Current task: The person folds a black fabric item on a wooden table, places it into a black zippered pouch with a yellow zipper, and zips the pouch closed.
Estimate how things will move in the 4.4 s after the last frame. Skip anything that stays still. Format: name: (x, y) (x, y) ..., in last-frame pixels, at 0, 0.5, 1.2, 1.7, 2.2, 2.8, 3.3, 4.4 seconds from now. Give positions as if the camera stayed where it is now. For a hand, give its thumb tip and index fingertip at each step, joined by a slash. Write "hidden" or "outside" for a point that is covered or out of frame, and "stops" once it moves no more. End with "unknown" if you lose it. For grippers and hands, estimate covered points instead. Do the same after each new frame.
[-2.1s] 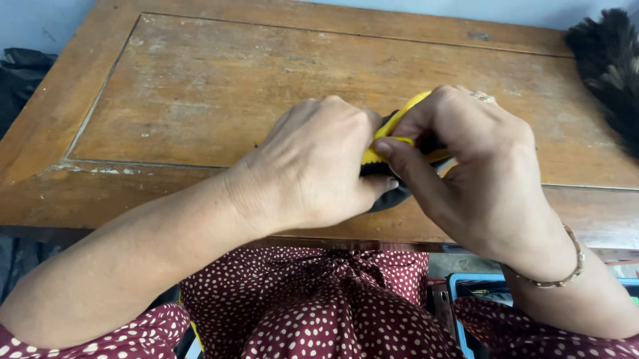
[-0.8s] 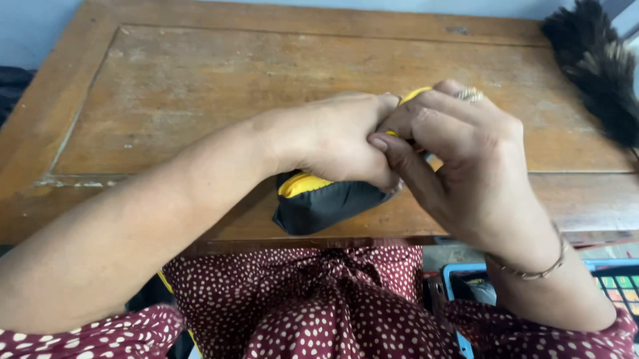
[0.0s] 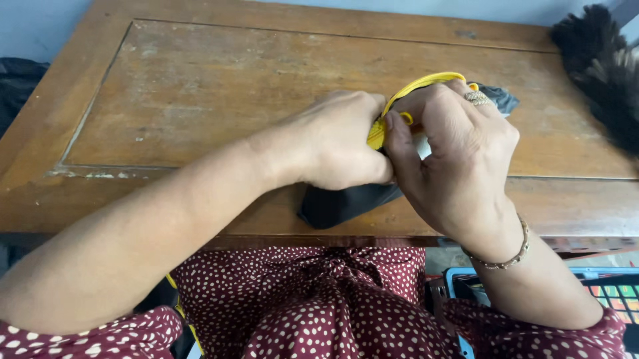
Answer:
black pouch with yellow zipper: (384, 160) (391, 160) (396, 161) (407, 168) (404, 168) (409, 160) (403, 166) (418, 176)
left hand: (391, 171)/(388, 148) (405, 175)/(394, 138) (404, 170)/(396, 153) (425, 177)/(399, 158) (421, 177)/(415, 145) (414, 170)/(402, 138) (425, 200)/(394, 174) (439, 199)/(401, 174)
right hand: (399, 111)/(410, 123) (419, 112)/(422, 116) (408, 123)/(419, 132) (412, 143)/(429, 148) (438, 120)/(454, 135) (439, 106)/(463, 119) (438, 117)/(450, 131) (453, 142)/(461, 154)

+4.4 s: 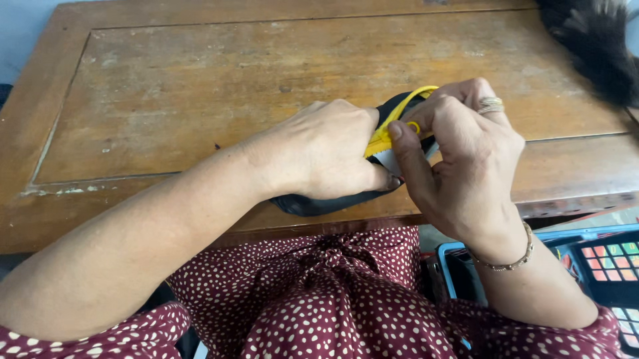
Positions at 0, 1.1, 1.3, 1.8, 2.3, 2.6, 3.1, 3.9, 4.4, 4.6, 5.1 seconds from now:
black pouch with yellow zipper: (374, 158) (377, 145) (382, 151) (372, 130) (321, 115) (329, 121) (336, 137) (327, 135) (326, 134) (327, 135) (317, 139)
left hand: (398, 179)/(363, 157) (387, 174)/(361, 148) (389, 181)/(371, 155) (385, 150)/(358, 132) (340, 153)/(337, 112) (353, 169)/(328, 126) (410, 102)/(373, 111) (416, 134)/(386, 125) (413, 143)/(384, 132) (414, 136)/(380, 130) (395, 119)/(365, 116)
right hand: (400, 118)/(411, 130) (398, 99)/(426, 125) (392, 112)/(412, 138) (393, 90)/(413, 105) (359, 142)/(374, 137) (372, 135)/(379, 136) (383, 163)/(388, 161) (388, 172)/(396, 177) (394, 171)/(410, 184) (393, 173)/(403, 179) (388, 178)/(385, 174)

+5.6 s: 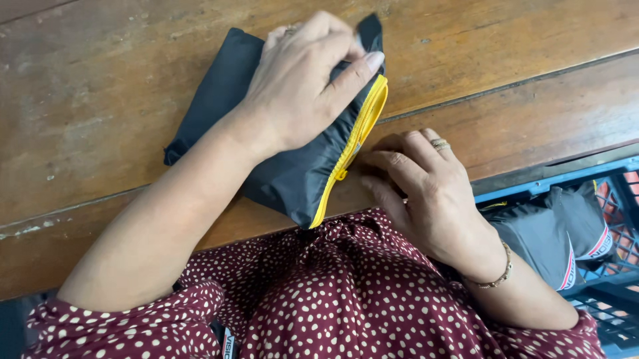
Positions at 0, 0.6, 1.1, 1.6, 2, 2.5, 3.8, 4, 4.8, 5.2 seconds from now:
black pouch with yellow zipper: (280, 125) (278, 120) (271, 121) (260, 122) (257, 118) (260, 116) (254, 116) (252, 117) (251, 117) (249, 123)
left hand: (378, 65)/(363, 62) (340, 198)/(349, 76) (314, 203)/(340, 84) (299, 200)/(325, 72) (288, 195)/(313, 53) (274, 188)/(297, 36) (309, 194)/(334, 75) (312, 192)/(333, 73) (313, 190)/(335, 69) (306, 163)/(293, 115)
right hand: (364, 175)/(363, 155) (381, 162)/(360, 141) (353, 171)/(340, 166) (326, 172)/(327, 164) (323, 171)/(315, 161) (319, 142)/(309, 145) (309, 180)/(324, 176) (307, 181)/(321, 178) (330, 160)/(350, 166) (329, 180)/(346, 186)

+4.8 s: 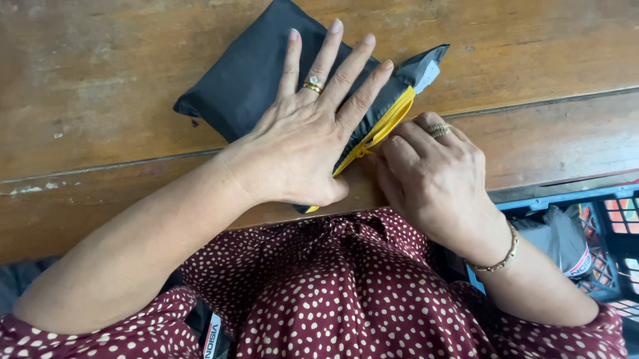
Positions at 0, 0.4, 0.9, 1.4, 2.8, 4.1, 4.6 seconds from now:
black pouch with yellow zipper: (294, 98) (304, 101) (317, 108) (388, 89) (414, 119) (435, 111) (423, 129)
left hand: (340, 182)/(389, 61) (354, 150)/(347, 100) (343, 144)/(352, 87) (350, 123)/(332, 24) (426, 127)/(375, 98) (419, 120)/(397, 116) (426, 155)/(385, 110)
right hand: (371, 151)/(389, 160) (380, 169)/(393, 178) (391, 142)/(398, 154) (402, 71)/(408, 96) (470, 12)/(497, 73) (517, 34)/(524, 88) (460, 124)/(486, 89)

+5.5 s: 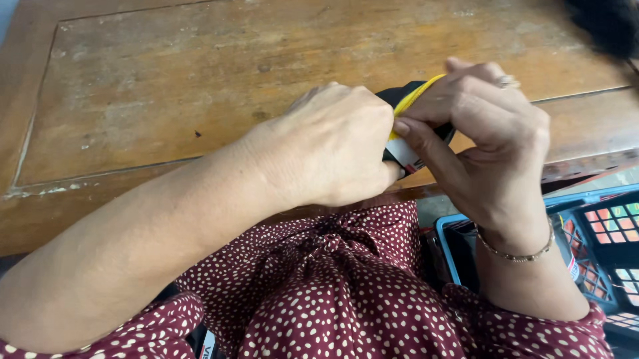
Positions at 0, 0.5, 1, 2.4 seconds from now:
black pouch with yellow zipper: (387, 138) (392, 144) (399, 144) (390, 136)
left hand: (387, 156)/(362, 152) (395, 175)/(361, 158) (387, 173)/(363, 155) (388, 169)/(374, 134)
right hand: (396, 114)/(409, 129) (431, 115)/(447, 134) (423, 114)/(437, 139) (413, 119)/(422, 140)

